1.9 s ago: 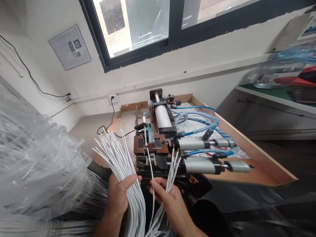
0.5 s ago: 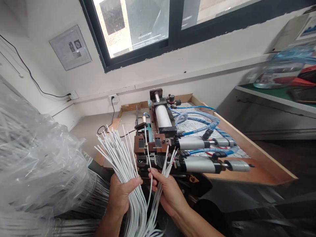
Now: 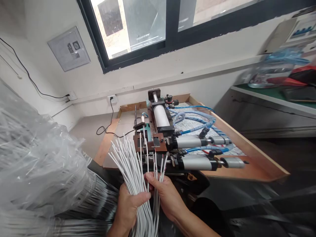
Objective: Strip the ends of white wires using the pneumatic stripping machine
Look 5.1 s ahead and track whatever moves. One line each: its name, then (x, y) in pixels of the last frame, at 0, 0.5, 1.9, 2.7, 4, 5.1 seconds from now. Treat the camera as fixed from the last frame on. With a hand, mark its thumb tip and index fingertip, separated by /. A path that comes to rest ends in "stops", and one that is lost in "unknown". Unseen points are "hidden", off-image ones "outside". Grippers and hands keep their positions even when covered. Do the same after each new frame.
small bunch of stripped white wires: (158, 184) (162, 187) (164, 191) (168, 194) (159, 187) (166, 190)
left hand: (149, 194)/(148, 180) (146, 192)/(143, 185) (146, 197)/(144, 188) (144, 196)/(140, 190) (146, 195)/(143, 187) (143, 193)/(141, 189)
right hand: (148, 173)/(147, 180) (149, 177)/(147, 185) (151, 180)/(149, 187) (154, 183)/(152, 190) (146, 182)/(145, 189) (152, 183)/(152, 190)

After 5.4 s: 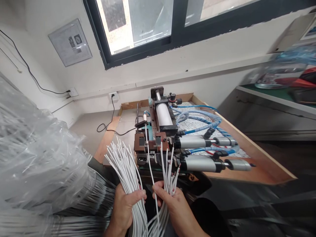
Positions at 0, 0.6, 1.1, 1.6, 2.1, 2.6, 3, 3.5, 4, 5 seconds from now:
large bundle of white wires: (131, 186) (132, 186) (134, 187) (132, 185) (133, 184) (130, 176) (133, 176) (130, 174) (133, 176) (129, 175)
small bunch of stripped white wires: (169, 190) (168, 189) (161, 185) (167, 185) (161, 185) (165, 175) (159, 178) (165, 175) (161, 178) (162, 175)
left hand: (144, 192)/(141, 185) (144, 192)/(142, 186) (146, 195)/(144, 184) (142, 189)/(139, 185) (146, 191)/(144, 184) (140, 175)/(136, 172) (145, 180)/(142, 174) (141, 175)/(138, 171) (145, 179)/(141, 176) (140, 174)/(137, 171)
right hand: (153, 183)/(153, 191) (152, 184)/(152, 193) (148, 182)/(146, 186) (152, 179)/(152, 185) (147, 185)/(146, 186) (152, 168)/(152, 174) (147, 174)/(146, 178) (152, 168)/(153, 174) (149, 174)/(148, 177) (149, 169)/(149, 172)

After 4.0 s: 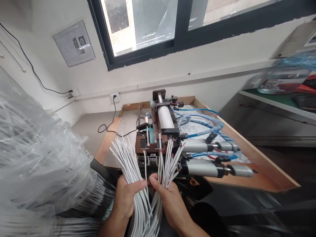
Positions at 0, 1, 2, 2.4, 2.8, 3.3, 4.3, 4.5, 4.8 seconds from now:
left hand: (147, 182)/(143, 179) (142, 177)/(139, 173) (144, 184)/(141, 180) (145, 184)/(142, 178) (143, 180)/(139, 175) (149, 187)/(147, 182) (143, 181)/(139, 175) (143, 181)/(139, 174) (147, 185)/(145, 181)
right hand: (151, 177)/(150, 180) (151, 172)/(150, 175) (151, 176)/(151, 181) (153, 176)/(153, 179) (151, 170)/(153, 175) (151, 179)/(150, 184) (153, 174)/(153, 177) (152, 172)/(154, 175) (148, 176)/(146, 178)

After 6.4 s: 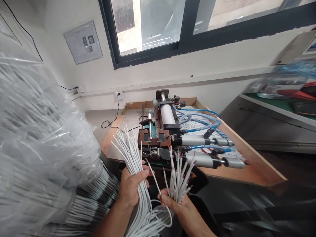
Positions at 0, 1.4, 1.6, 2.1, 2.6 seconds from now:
large bundle of white wires: (137, 170) (141, 179) (139, 178) (144, 186) (145, 187)
small bunch of stripped white wires: (176, 194) (167, 201) (179, 202) (170, 189) (170, 188)
left hand: (148, 170)/(143, 163) (154, 183)/(149, 175) (153, 184)/(148, 176) (159, 196)/(156, 188) (159, 196)/(157, 185)
right hand: (161, 193)/(163, 200) (159, 198)/(159, 220) (165, 194)/(163, 198) (160, 184)/(159, 181) (160, 183)/(158, 180)

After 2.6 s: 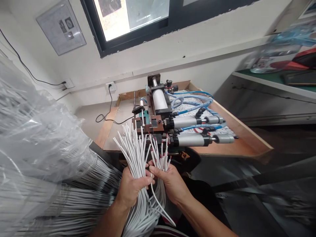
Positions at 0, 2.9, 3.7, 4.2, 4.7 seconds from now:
large bundle of white wires: (138, 172) (126, 133) (128, 130) (126, 134) (128, 140)
thin red hand tool: hidden (215, 102) (173, 117) hidden hidden
left hand: (151, 178)/(149, 169) (137, 129)/(133, 126) (138, 125)/(134, 121) (137, 130)/(132, 128) (138, 135)/(133, 133)
right hand: (152, 166)/(150, 164) (194, 102)/(194, 94) (158, 115)/(166, 117) unknown

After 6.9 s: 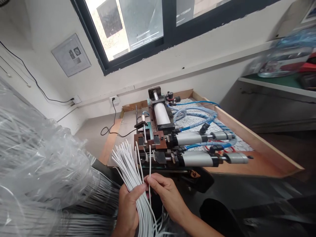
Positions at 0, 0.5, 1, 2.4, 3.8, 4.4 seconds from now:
large bundle of white wires: (135, 188) (129, 183) (132, 185) (131, 182) (134, 184) (134, 182)
small bunch of stripped white wires: (150, 179) (150, 173) (158, 180) (156, 177) (165, 180) (158, 176)
left hand: (145, 184)/(143, 180) (138, 178)/(134, 177) (141, 180)/(138, 180) (142, 180)/(139, 173) (145, 181)/(142, 177) (144, 182)/(142, 177)
right hand: (149, 176)/(145, 185) (148, 168)/(145, 173) (149, 172)/(147, 179) (143, 172)/(142, 176) (151, 172)/(149, 177) (145, 171)/(144, 178)

